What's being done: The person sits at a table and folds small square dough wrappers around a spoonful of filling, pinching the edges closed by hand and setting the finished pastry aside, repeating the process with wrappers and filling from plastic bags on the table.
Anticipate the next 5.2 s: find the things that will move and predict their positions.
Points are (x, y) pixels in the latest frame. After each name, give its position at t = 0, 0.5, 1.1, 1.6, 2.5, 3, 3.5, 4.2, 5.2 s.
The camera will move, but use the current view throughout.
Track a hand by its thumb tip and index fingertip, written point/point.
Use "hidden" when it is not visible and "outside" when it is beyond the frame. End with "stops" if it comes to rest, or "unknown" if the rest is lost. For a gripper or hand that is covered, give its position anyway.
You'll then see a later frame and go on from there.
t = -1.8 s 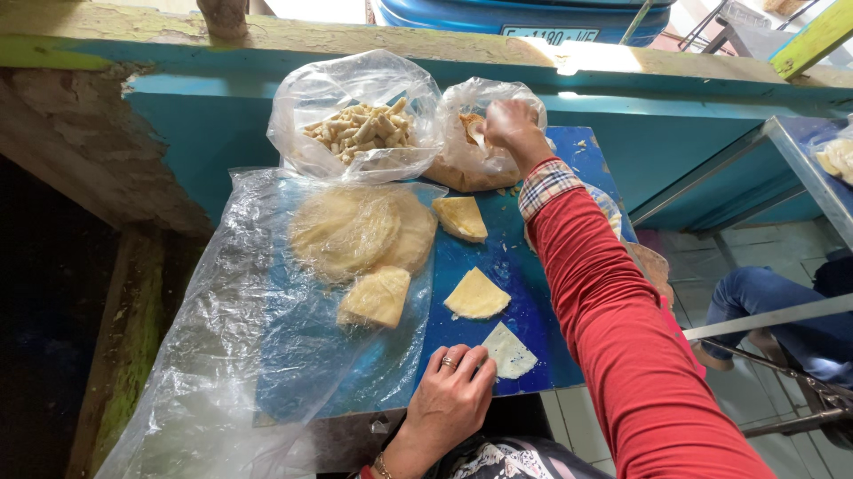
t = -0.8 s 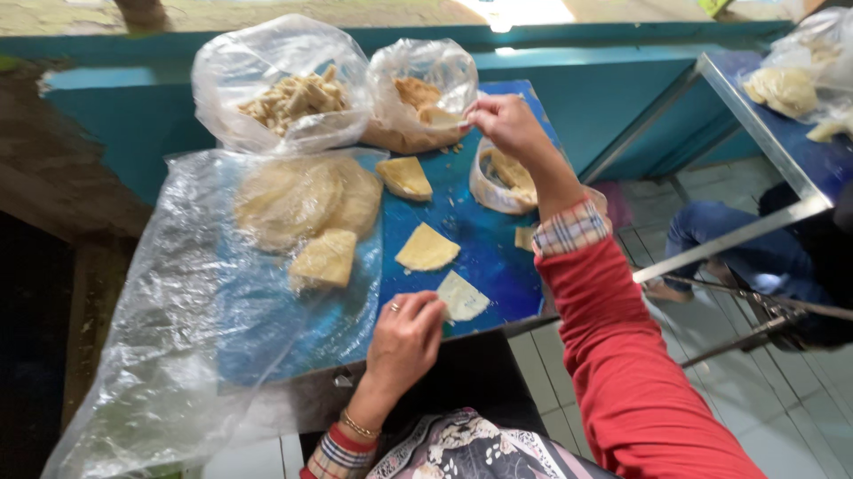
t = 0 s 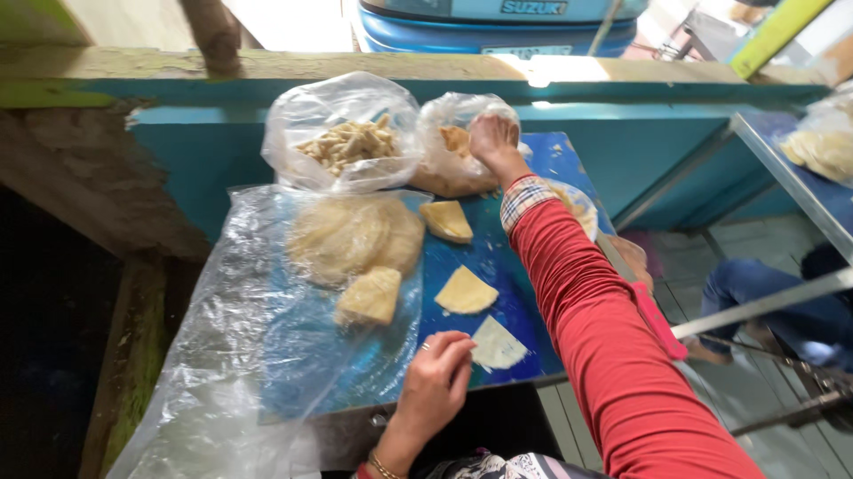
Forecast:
small white plastic spoon: (495, 216) (491, 146) (510, 331) (515, 303) (455, 145) (455, 145) hidden hidden hidden
clear plastic bag of orange-brown filling: (461, 145) (461, 145) (461, 145) (461, 145) (461, 145) (453, 134) (462, 131) (462, 119) (478, 143)
left hand: (468, 357)/(471, 344) (468, 356)/(469, 344) (474, 350)/(488, 326) (463, 343)/(471, 332) (477, 353)/(479, 342) (474, 348)/(475, 339) stops
right hand: (473, 123)/(474, 124) (509, 132)/(504, 140) (523, 324)/(522, 320) (534, 296)/(531, 295) (487, 105)/(508, 96) (484, 109)/(484, 105) (502, 101)/(506, 92) (505, 70)/(514, 68) (530, 155)/(541, 128)

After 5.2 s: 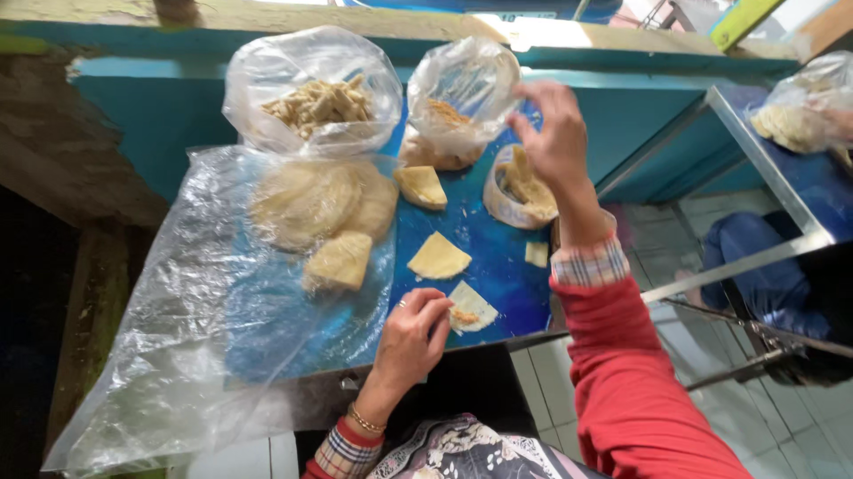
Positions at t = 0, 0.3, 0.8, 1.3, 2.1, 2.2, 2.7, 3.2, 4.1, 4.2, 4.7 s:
thin pale dough wrapper: (469, 309) (469, 309) (469, 308) (468, 309) (468, 306) (468, 306) (464, 298) (465, 299) (466, 302) (468, 298) (466, 292)
left hand: (446, 315)/(448, 305) (432, 313)/(430, 302) (439, 315)/(433, 310) (438, 312)/(433, 310) (452, 320)/(451, 311) (455, 324)/(452, 315) (450, 307)/(451, 308) (450, 293)/(444, 283) (458, 317)/(457, 306) (457, 304)/(454, 303) (452, 294)/(456, 289)
right hand: (510, 123)/(521, 95) (492, 317)/(497, 307) (485, 314)/(493, 309) (485, 309)/(492, 304) (471, 319)/(478, 304) (469, 328)/(474, 303) (460, 308)/(462, 301) (457, 315)/(460, 303) (463, 301)/(465, 296) (461, 304)/(466, 295) (467, 304)/(463, 284)

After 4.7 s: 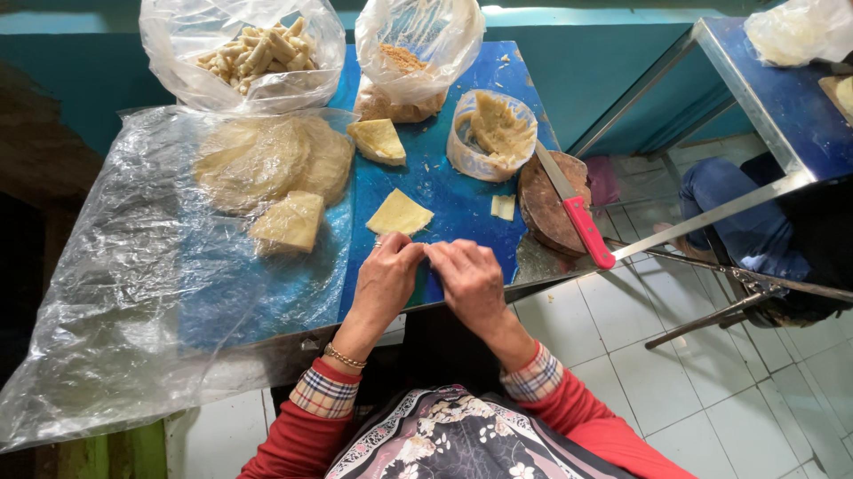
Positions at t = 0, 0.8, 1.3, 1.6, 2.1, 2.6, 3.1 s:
left hand: (419, 254)/(423, 249) (390, 236)/(396, 230) (372, 234)/(380, 224) (393, 249)/(398, 220) (388, 248)/(390, 221) (378, 234)/(371, 208) (387, 248)/(389, 228)
right hand: (434, 263)/(428, 243) (311, 30)/(300, 7) (403, 217)/(404, 211) (404, 208)/(404, 201) (402, 201)/(403, 198) (400, 202)/(401, 198) (397, 194)/(401, 185)

